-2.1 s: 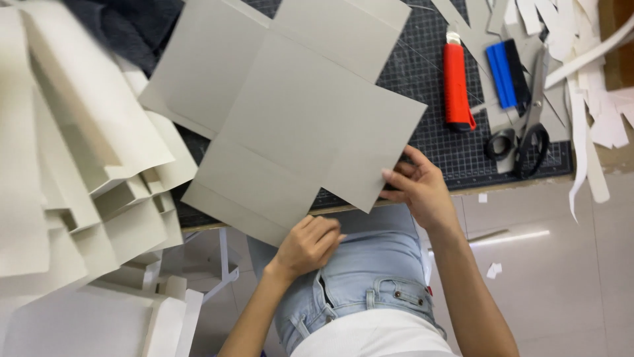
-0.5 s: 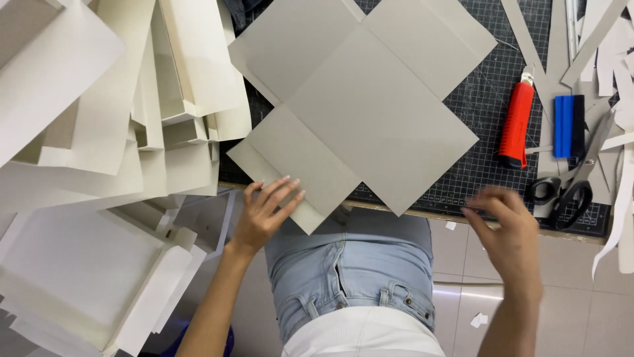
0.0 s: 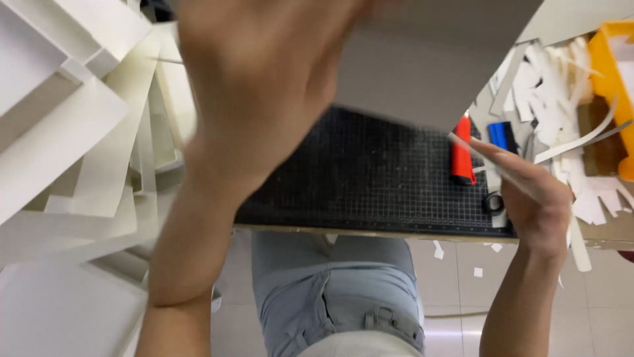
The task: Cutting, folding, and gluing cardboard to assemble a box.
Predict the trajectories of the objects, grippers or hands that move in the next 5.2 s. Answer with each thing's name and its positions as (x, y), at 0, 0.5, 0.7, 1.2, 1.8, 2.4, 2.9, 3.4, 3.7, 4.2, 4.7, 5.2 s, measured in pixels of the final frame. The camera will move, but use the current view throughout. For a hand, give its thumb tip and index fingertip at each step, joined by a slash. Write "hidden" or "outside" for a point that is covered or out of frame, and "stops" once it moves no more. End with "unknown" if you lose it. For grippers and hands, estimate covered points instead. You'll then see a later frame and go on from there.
cross-shaped grey cardboard box blank: (436, 60) (344, 123) (334, 127) (332, 126) (316, 144) (307, 135) (307, 139) (304, 145) stops
L-shaped metal ruler: (484, 58) (484, 58) (484, 58) (484, 58) (480, 5) (545, 89) (428, 85) (405, 78) (406, 76) stops
red utility knife: (462, 149) (462, 149) (462, 149) (462, 149) (462, 149) (462, 149) (462, 149) (462, 149) (462, 149) (458, 137) (416, 115) (419, 164)
right hand: (525, 189)/(499, 161) (482, 92)/(475, 86) (472, 133)/(472, 123) (501, 165)/(504, 154) (486, 72)/(495, 62) outside (431, 133)/(435, 123) (409, 168)/(414, 152) (422, 171)/(416, 164) (443, 153)/(471, 128) (411, 128)/(416, 103) (420, 187)/(418, 155)

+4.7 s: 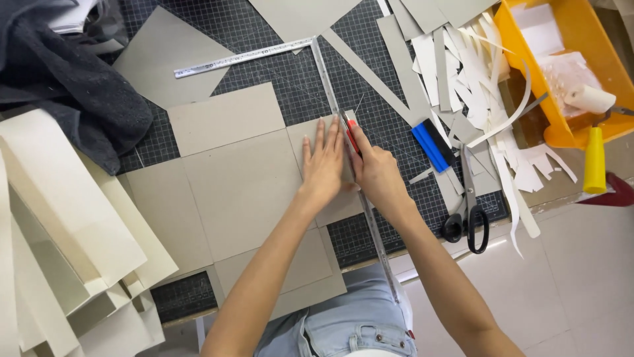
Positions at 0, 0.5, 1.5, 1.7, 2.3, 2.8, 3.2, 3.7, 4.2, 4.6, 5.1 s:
cross-shaped grey cardboard box blank: (246, 193) (246, 193) (250, 195) (244, 189) (236, 161) stops
L-shaped metal ruler: (329, 89) (329, 89) (329, 105) (334, 88) (334, 81) stops
red utility knife: (354, 141) (370, 194) (434, 211) (434, 211) (454, 197) (332, 211) (324, 206) (327, 229) (324, 210) (320, 212) (327, 224)
left hand: (352, 195)/(342, 129) (359, 196)/(340, 133) (288, 303)/(310, 276) (303, 292)/(312, 269) (340, 251)/(329, 217) (340, 223)/(306, 185) (334, 220)/(306, 185) stops
right hand: (353, 157)/(350, 129) (378, 219)/(367, 185) (373, 244)/(373, 209) (407, 225)/(406, 188) (435, 194)/(448, 184) (344, 220)/(337, 192) (341, 219)/(330, 194) (348, 237)/(332, 210) (341, 220)/(328, 193) (339, 219)/(323, 194) (347, 230)/(327, 203)

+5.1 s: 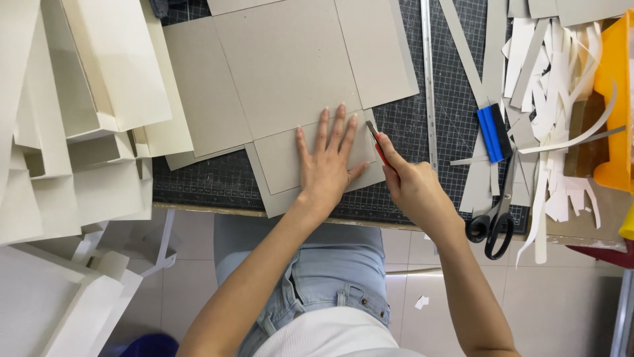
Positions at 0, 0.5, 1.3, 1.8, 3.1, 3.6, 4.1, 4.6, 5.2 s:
cross-shaped grey cardboard box blank: (287, 65) (287, 65) (287, 79) (286, 76) (322, 59) (319, 64) (326, 54) (292, 64) (290, 65)
red utility knife: (382, 152) (391, 191) (472, 247) (472, 235) (315, 147) (340, 198) (407, 178) (412, 88) (392, 135)
short narrow grey cardboard strip: hidden (374, 141) (432, 204) (424, 197) stops
left hand: (371, 161)/(356, 118) (369, 162)/(355, 118) (332, 220)/(332, 158) (259, 214)/(294, 187) (304, 139)/(325, 102) (304, 141)/(323, 100) (266, 81)/(261, 38) (314, 200)/(288, 160) (364, 166)/(355, 106)
right hand: (389, 173)/(379, 138) (398, 213)/(389, 178) (468, 253)/(453, 220) (462, 246)/(459, 207) (349, 175)/(325, 145) (371, 220)/(351, 187) (408, 190)/(405, 154) (393, 129)/(397, 95) (385, 157)/(383, 125)

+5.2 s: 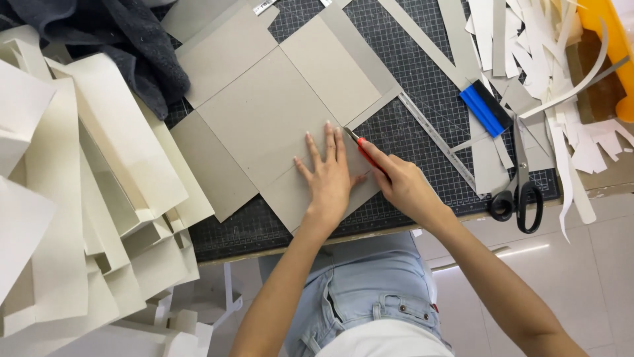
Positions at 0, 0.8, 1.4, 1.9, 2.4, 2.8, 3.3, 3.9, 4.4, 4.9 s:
cross-shaped grey cardboard box blank: (269, 117) (268, 115) (268, 121) (264, 141) (258, 143) (258, 143) (258, 143) (266, 144) (273, 150) (266, 132)
red utility knife: (367, 152) (395, 180) (393, 147) (410, 92) (356, 76) (360, 99) (389, 170) (471, 159) (361, 60) (370, 54)
L-shaped grey cardboard offcut: hidden (370, 107) (389, 106) (448, 103) stops
wide grey cardboard strip: hidden hidden hidden hidden hidden hidden (370, 100) (464, 105) (491, 106) (491, 106)
left hand: (364, 179)/(337, 130) (364, 175)/(337, 129) (358, 187)/(333, 139) (357, 181)/(335, 127) (351, 149)/(335, 83) (359, 149)/(333, 81) (362, 147)/(333, 82) (252, 274)/(304, 218) (336, 249)/(369, 220) (393, 160)/(361, 107)
right hand: (373, 169)/(361, 142) (409, 206)/(389, 179) (399, 163)/(385, 133) (399, 116)/(399, 75) (359, 100)/(351, 72) (367, 122)/(359, 94) (401, 198)/(387, 165) (454, 169)/(463, 141) (352, 84)/(361, 76) (345, 74)/(354, 57)

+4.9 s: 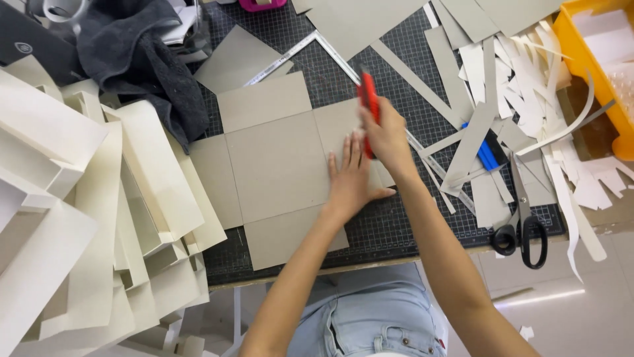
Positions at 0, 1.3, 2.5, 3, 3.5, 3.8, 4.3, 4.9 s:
cross-shaped grey cardboard box blank: (279, 167) (276, 167) (276, 167) (280, 166) (282, 164) (293, 163) (353, 173) (300, 180)
red utility knife: (369, 102) (381, 172) (405, 219) (474, 169) (513, 181) stops
wide grey cardboard strip: hidden (380, 136) (380, 136) (454, 138) (469, 137) stops
left hand: (395, 193)/(365, 145) (354, 177)/(351, 114) (365, 184)/(376, 131) (322, 272)/(318, 208) (305, 267)/(294, 229) (309, 280)/(301, 242) (258, 250)/(264, 230) (282, 292)/(293, 271)
right hand: (348, 118)/(356, 104) (378, 186)/(373, 159) (410, 241)/(397, 212) (466, 184)/(470, 154) (372, 163)/(388, 144) (375, 173)/(382, 162) (383, 269)/(351, 259) (456, 186)/(451, 178)

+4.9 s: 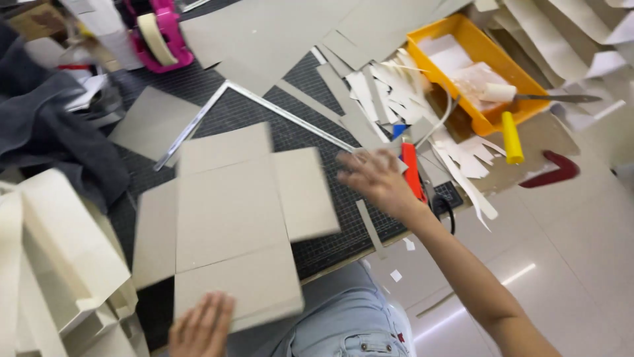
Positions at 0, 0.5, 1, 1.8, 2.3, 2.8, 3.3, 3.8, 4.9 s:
cross-shaped grey cardboard box blank: (231, 213) (235, 217) (240, 220) (242, 223) (245, 208) (249, 190) (250, 187) (245, 188) (251, 186)
long-handled glue brush: (550, 98) (549, 90) (499, 39) (484, 59) (484, 40) (400, 200) (329, 308) (350, 265) (354, 283)
right hand: (355, 180)/(345, 173) (566, 76)/(561, 92) (484, 34)/(479, 46) (483, 55)/(472, 66) (473, 53)/(465, 64) (404, 194)/(403, 198) (329, 288)/(326, 285) (347, 244)/(346, 247) (344, 272)/(341, 278)

